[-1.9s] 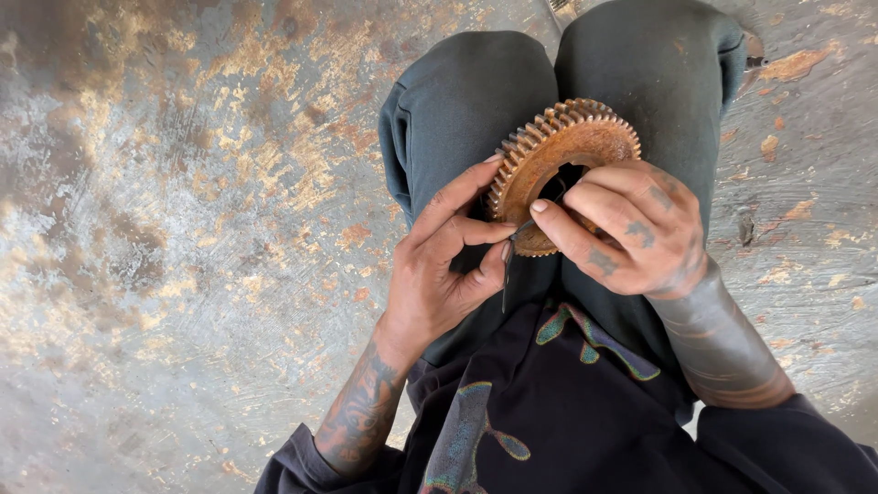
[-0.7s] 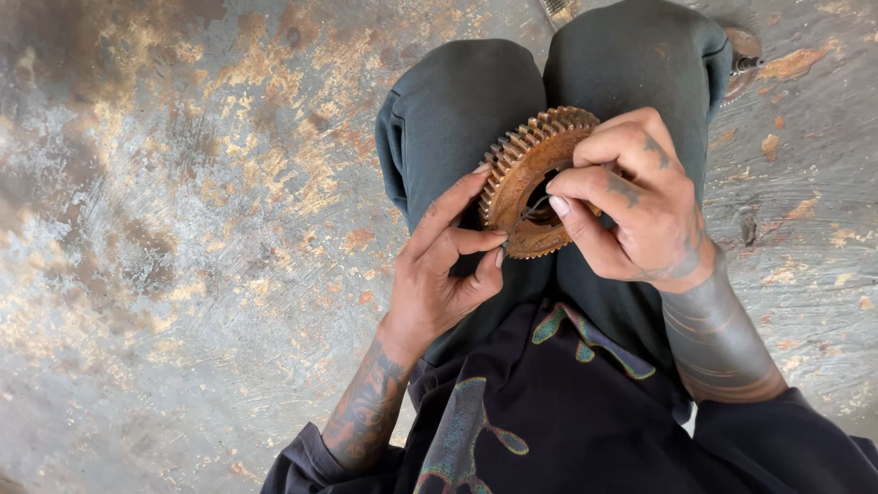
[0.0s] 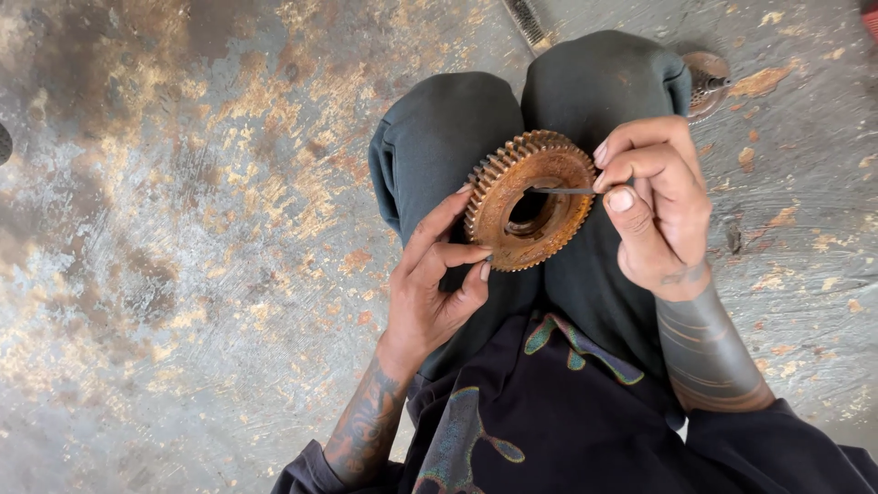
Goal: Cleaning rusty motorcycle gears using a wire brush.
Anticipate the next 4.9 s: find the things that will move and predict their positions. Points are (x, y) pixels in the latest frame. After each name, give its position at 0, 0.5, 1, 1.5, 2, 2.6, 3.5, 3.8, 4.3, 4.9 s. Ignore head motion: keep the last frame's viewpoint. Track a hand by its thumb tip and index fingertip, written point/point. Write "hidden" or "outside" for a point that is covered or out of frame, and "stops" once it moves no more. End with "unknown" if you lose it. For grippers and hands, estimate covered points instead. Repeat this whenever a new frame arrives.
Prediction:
rusty orange gear: (532, 207) (528, 238) (560, 288) (526, 285) (550, 263) (527, 306) (806, 493) (521, 216) (434, 64) (405, 69)
large gray gear: (513, 184) (501, 211) (498, 232) (495, 250) (520, 233) (520, 281) (829, 323) (566, 155) (469, 69) (458, 80)
small dark gray gear: hidden hidden hidden (504, 217) (520, 190) (513, 215) (218, 263) (267, 166) (368, 73) (360, 60)
thin black tie strap: (565, 191) (540, 222) (660, 177) (729, 151) (717, 168) stops
left hand: (491, 267)/(485, 256) (405, 343)/(398, 332) outside (527, 290)/(503, 212) (543, 254)/(501, 176) (500, 249)/(476, 203) (229, 249)/(191, 231) (270, 164)/(280, 154) (381, 98)/(390, 75) (387, 96)/(393, 79)
right hand: (610, 187)/(601, 182) (558, 267)/(565, 204) (558, 450)/(488, 402) (726, 164)/(722, 161) (712, 170)/(750, 117) (539, 264)/(524, 252) (838, 338)/outside (606, 149)/(591, 124) (481, 77)/(462, 55) (453, 103)/(442, 102)

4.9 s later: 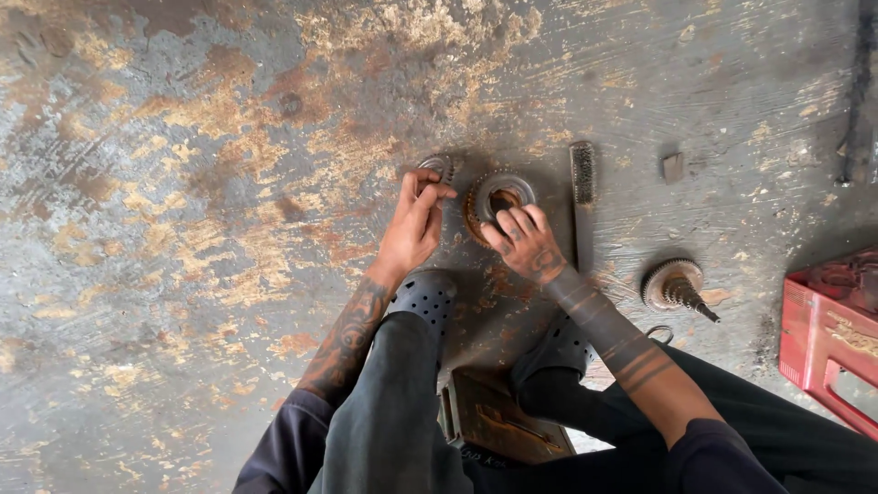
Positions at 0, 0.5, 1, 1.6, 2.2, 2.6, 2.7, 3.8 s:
large gray gear: (505, 200) (502, 210) (502, 216) (506, 217) (522, 164) (517, 143) (510, 142) (497, 140)
small dark gray gear: (436, 173) (432, 188) (428, 189) (432, 183) (437, 172) (440, 161) stops
left hand: (435, 204)/(454, 194) (444, 224)/(457, 213) (440, 220)/(445, 195) (442, 215)/(435, 159) (447, 209)/(433, 153) (450, 209)/(431, 149) (451, 209)/(431, 150) (477, 257)/(474, 214)
right hand: (494, 227)/(486, 225) (505, 235)/(481, 235) (503, 243)/(484, 240) (506, 253)/(511, 248) (555, 168)/(551, 147) (550, 146)/(547, 128) (539, 142)/(536, 123) (512, 223)/(526, 195)

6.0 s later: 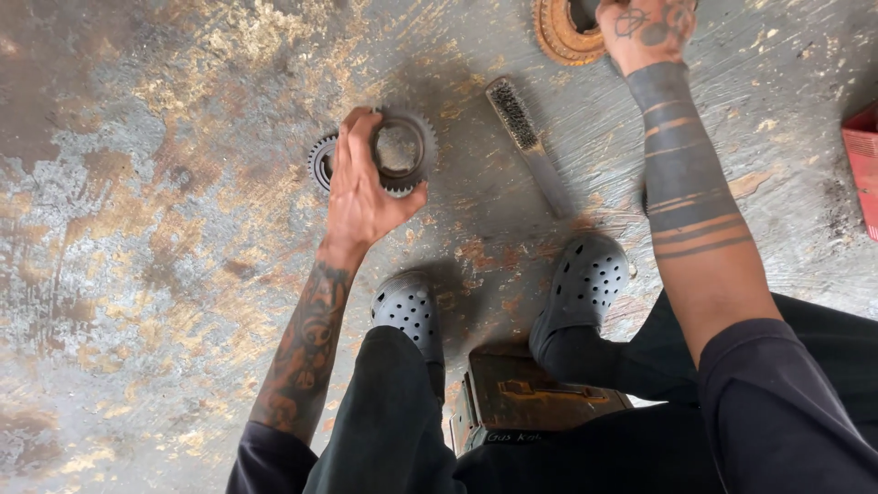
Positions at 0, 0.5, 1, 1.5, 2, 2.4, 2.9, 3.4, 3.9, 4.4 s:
rusty orange gear: (576, 22) (551, 33) stops
large gray gear: (398, 148) (411, 166) (402, 215) (312, 320) hidden hidden outside outside outside outside
wooden-handled wire brush: (530, 145) (530, 145) (530, 145) (514, 135) (599, 22) hidden (696, 231) outside (652, 467) (665, 475)
left hand: (419, 182)/(382, 116) (437, 205)/(393, 167) (312, 193)/(411, 152) (227, 420)/(339, 264) unknown
right hand: outside (439, 176)/(427, 137) (436, 246)/(426, 218) (525, 192)/(563, 154) (573, 165)/(574, 110) unknown

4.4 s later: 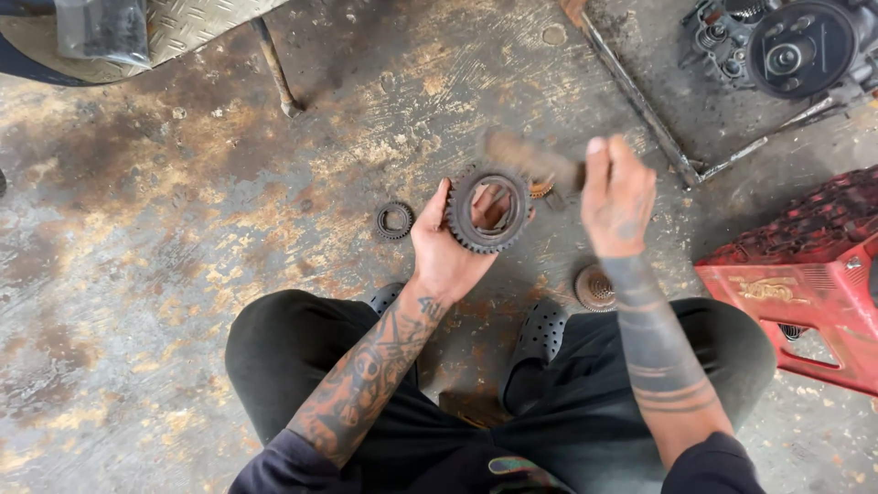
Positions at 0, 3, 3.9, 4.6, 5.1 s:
large gray gear: (488, 209) hidden (502, 234) (484, 227) (477, 227)
wooden-handled wire brush: (540, 163) hidden (582, 178) (482, 247) (495, 237)
left hand: (444, 177)/(487, 168) outside (444, 206)/(500, 180) (443, 213)/(477, 194) (428, 207)/(476, 171)

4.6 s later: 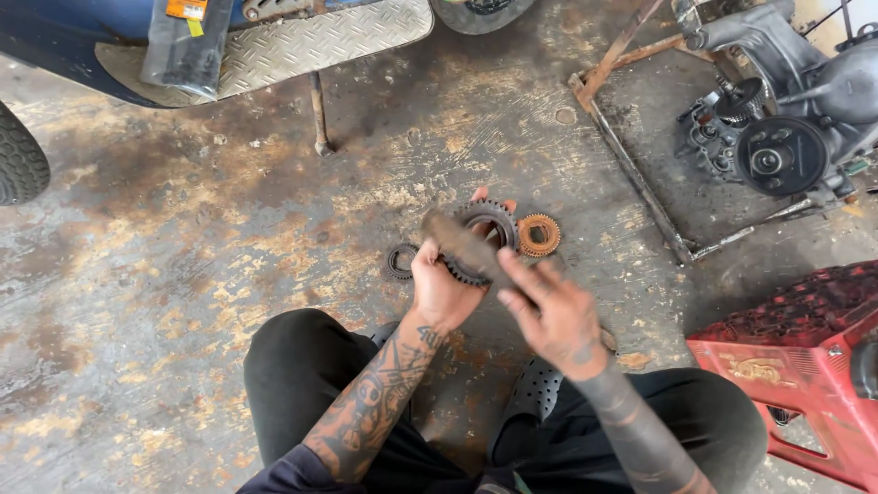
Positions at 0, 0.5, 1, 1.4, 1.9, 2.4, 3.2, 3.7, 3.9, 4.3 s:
large gray gear: (481, 240) (475, 240) (466, 236) (468, 235) (470, 232) (477, 232) (474, 226) (466, 220) (482, 227) (464, 219)
wooden-handled wire brush: (477, 258) (490, 251) (489, 252) (475, 268) (471, 277) (472, 272) (527, 278) (541, 262) (512, 274) (536, 263)
left hand: (446, 224)/(478, 211) (434, 216)/(480, 191) (418, 210)/(471, 180) (416, 207)/(470, 178) (420, 206)/(476, 174) (432, 207)/(487, 176) (424, 202)/(480, 170) (420, 194)/(470, 165) (428, 201)/(480, 170) (416, 198)/(467, 163)
right hand: (511, 286)/(511, 243) (517, 283)/(517, 240) (516, 296)/(515, 253) (521, 295)/(519, 251) (523, 298)/(522, 257) (525, 292)/(528, 254) (565, 296)/(560, 264) (572, 286)/(564, 252) (557, 292)/(550, 260) (575, 288)/(565, 255)

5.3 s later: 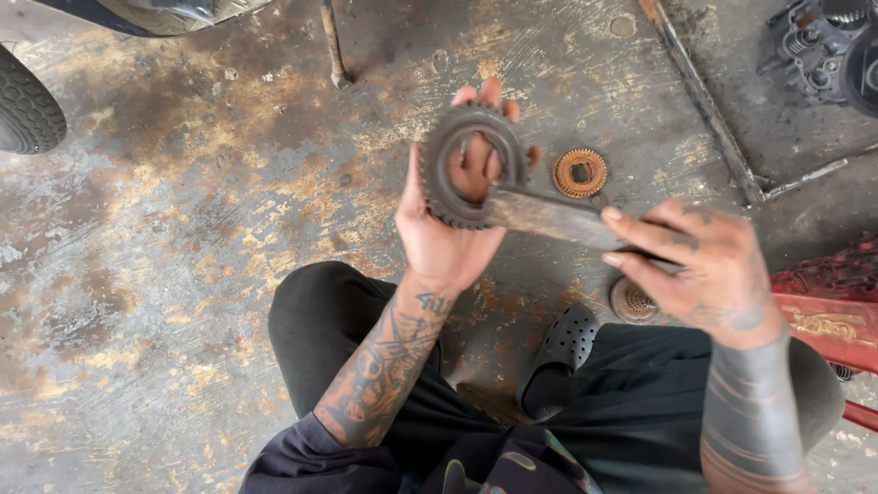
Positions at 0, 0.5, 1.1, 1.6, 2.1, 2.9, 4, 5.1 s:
large gray gear: (473, 165) (477, 162) (519, 222) (527, 235) (527, 231) (490, 206) (534, 226) (563, 235)
wooden-handled wire brush: (565, 224) (559, 221) (811, 204) (797, 162) (784, 168) (548, 209) (583, 217) (631, 211)
left hand: (422, 144)/(473, 91) (428, 139)/(481, 89) (459, 168)/(550, 139) (465, 178)/(569, 157) (457, 171)/(569, 149) (452, 181)/(502, 140) (517, 218)/(557, 193) (540, 240)/(562, 171)
right hand: (610, 254)/(601, 217) (609, 251)/(601, 212) (852, 185)/(815, 188) (808, 173)/(782, 179) (797, 165)/(777, 167) (562, 265)/(565, 211) (608, 271)/(610, 204) (581, 252)/(588, 204)

